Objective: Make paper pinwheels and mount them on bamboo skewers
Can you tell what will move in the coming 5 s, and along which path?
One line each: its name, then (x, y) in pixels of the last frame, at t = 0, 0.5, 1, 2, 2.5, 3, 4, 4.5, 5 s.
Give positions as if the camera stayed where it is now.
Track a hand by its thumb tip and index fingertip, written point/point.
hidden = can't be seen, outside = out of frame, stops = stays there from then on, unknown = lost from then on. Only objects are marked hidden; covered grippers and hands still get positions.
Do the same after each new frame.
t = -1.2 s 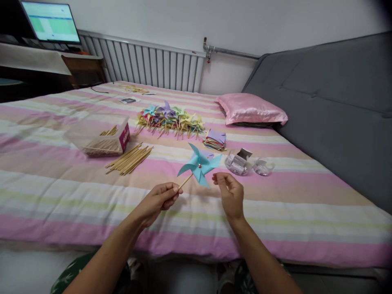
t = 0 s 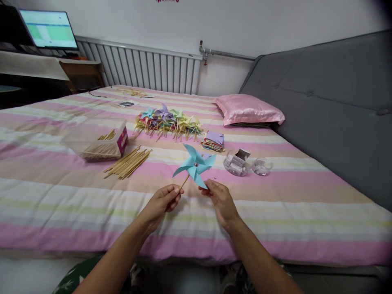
light blue paper pinwheel on a bamboo skewer: (195, 167) (201, 171) (203, 176) (205, 175) (213, 179) (208, 175) (195, 167) (190, 165) (191, 166)
left hand: (181, 188)/(183, 194) (184, 192)/(187, 198) (186, 194)/(187, 201) (191, 195)/(193, 201) (198, 201)/(200, 206) (195, 199)/(198, 203) (189, 192)/(191, 195) stops
right hand: (207, 181)/(202, 186) (214, 178)/(212, 180) (213, 178)/(212, 176) (210, 181)/(208, 178) (214, 179)/(215, 184) (215, 179)/(211, 179) (216, 180)/(210, 180) (198, 190)/(198, 186) (195, 192)/(195, 188)

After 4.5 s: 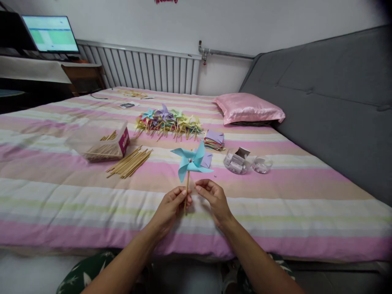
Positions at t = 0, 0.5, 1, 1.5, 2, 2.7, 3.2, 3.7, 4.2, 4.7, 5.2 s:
light blue paper pinwheel on a bamboo skewer: (190, 163) (191, 164) (196, 166) (206, 161) (204, 161) (203, 161) (202, 162) (200, 161) (205, 161) stops
left hand: (189, 190)/(192, 193) (188, 191)/(192, 193) (191, 193)/(194, 198) (198, 200)/(199, 199) (200, 203)/(199, 202) (200, 202)/(199, 204) (200, 203)/(199, 204) (200, 203)/(198, 204) (200, 202)/(198, 203) (198, 204)/(196, 203) (199, 206)/(195, 207)
right hand: (197, 188)/(198, 184) (195, 189)/(194, 186) (191, 190)/(188, 190) (199, 184)/(199, 186) (199, 183)/(198, 185) (198, 185)/(198, 186) (198, 185)/(197, 185) (195, 187)/(193, 185) (194, 188)/(189, 190) (193, 188)/(186, 188) (211, 177)/(212, 171)

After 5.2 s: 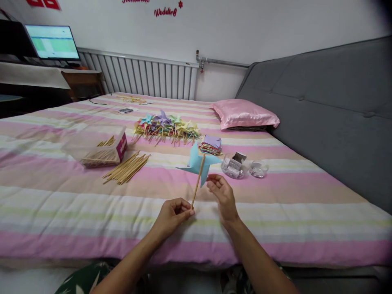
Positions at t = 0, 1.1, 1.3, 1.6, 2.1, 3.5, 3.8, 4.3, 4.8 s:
light blue paper pinwheel on a bamboo skewer: (201, 167) (217, 177) (219, 178) (219, 179) (209, 177) (213, 178) (212, 179) (205, 172) (199, 169)
left hand: (196, 212)/(192, 213) (197, 219)/(196, 220) (197, 218)/(196, 221) (197, 219)/(196, 222) (197, 213)/(196, 216) (196, 218)/(198, 222) (197, 217)/(198, 222) (197, 212)/(198, 217) (196, 209)/(196, 212)
right hand: (208, 183)/(209, 176) (220, 178)/(219, 176) (220, 177)/(222, 175) (221, 178)/(224, 172) (227, 175)/(225, 169) (215, 179)/(214, 178) (215, 179)/(215, 179) (218, 177)/(215, 171) (215, 177)/(211, 181)

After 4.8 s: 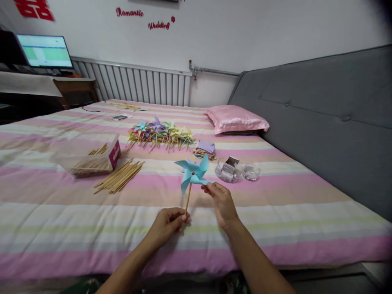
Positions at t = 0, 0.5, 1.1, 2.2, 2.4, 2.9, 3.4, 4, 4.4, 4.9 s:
light blue paper pinwheel on a bamboo skewer: (193, 175) (200, 180) (202, 180) (194, 175) (192, 175) (196, 177) (194, 175) (193, 175) (192, 174) (181, 168)
left hand: (191, 215)/(191, 219) (191, 219)/(192, 223) (192, 220)/(192, 226) (192, 217)/(192, 224) (191, 217)/(192, 222) (192, 218)/(193, 224) (192, 218)/(193, 223) (190, 217)/(192, 223) (190, 217)/(191, 220) (185, 210)/(187, 211)
right hand: (208, 183)/(205, 187) (217, 180)/(217, 186) (211, 183)/(211, 174) (219, 179)/(212, 172) (200, 189)/(196, 188) (199, 190)/(200, 189) (209, 184)/(207, 185) (205, 186)/(205, 192) (212, 182)/(208, 187) (206, 186)/(204, 189)

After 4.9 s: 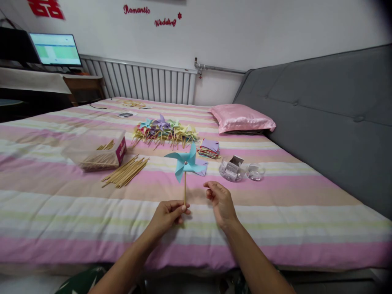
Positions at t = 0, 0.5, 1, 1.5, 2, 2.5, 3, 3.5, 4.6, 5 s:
light blue paper pinwheel on a bamboo skewer: (186, 165) (193, 163) (209, 178) (211, 180) (212, 181) (203, 174) (190, 167) (188, 166) (198, 163) (195, 162)
left hand: (189, 206)/(190, 207) (190, 207)/(189, 208) (193, 218)/(190, 221) (193, 219)/(191, 223) (192, 219)/(192, 223) (191, 213)/(192, 216) (191, 208)/(191, 211) (189, 208)/(190, 214) (187, 206)/(186, 215) (186, 204)/(186, 213)
right hand: (210, 183)/(207, 186) (208, 184)/(206, 186) (213, 181)/(210, 183) (216, 179)/(213, 185) (215, 180)/(215, 191) (218, 179)/(214, 176) (210, 183)/(210, 182) (182, 203)/(179, 201) (183, 200)/(178, 207) (183, 200)/(180, 201)

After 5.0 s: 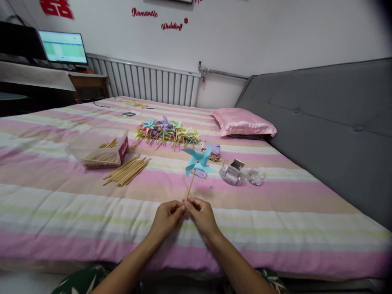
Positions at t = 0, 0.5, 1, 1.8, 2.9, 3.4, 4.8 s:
light blue paper pinwheel on a bamboo skewer: (198, 163) (201, 166) (190, 162) (153, 143) (179, 124) (186, 122) (187, 124)
left hand: (187, 205)/(187, 214) (186, 207)/(187, 210) (181, 204)/(181, 209) (154, 183)/(154, 188) (171, 148)/(171, 152) (181, 141)/(180, 141) (182, 140)/(179, 142)
right hand: (185, 201)/(181, 201) (186, 202)/(184, 206) (184, 204)/(182, 202) (161, 179)/(160, 180) (171, 174)/(169, 180) stops

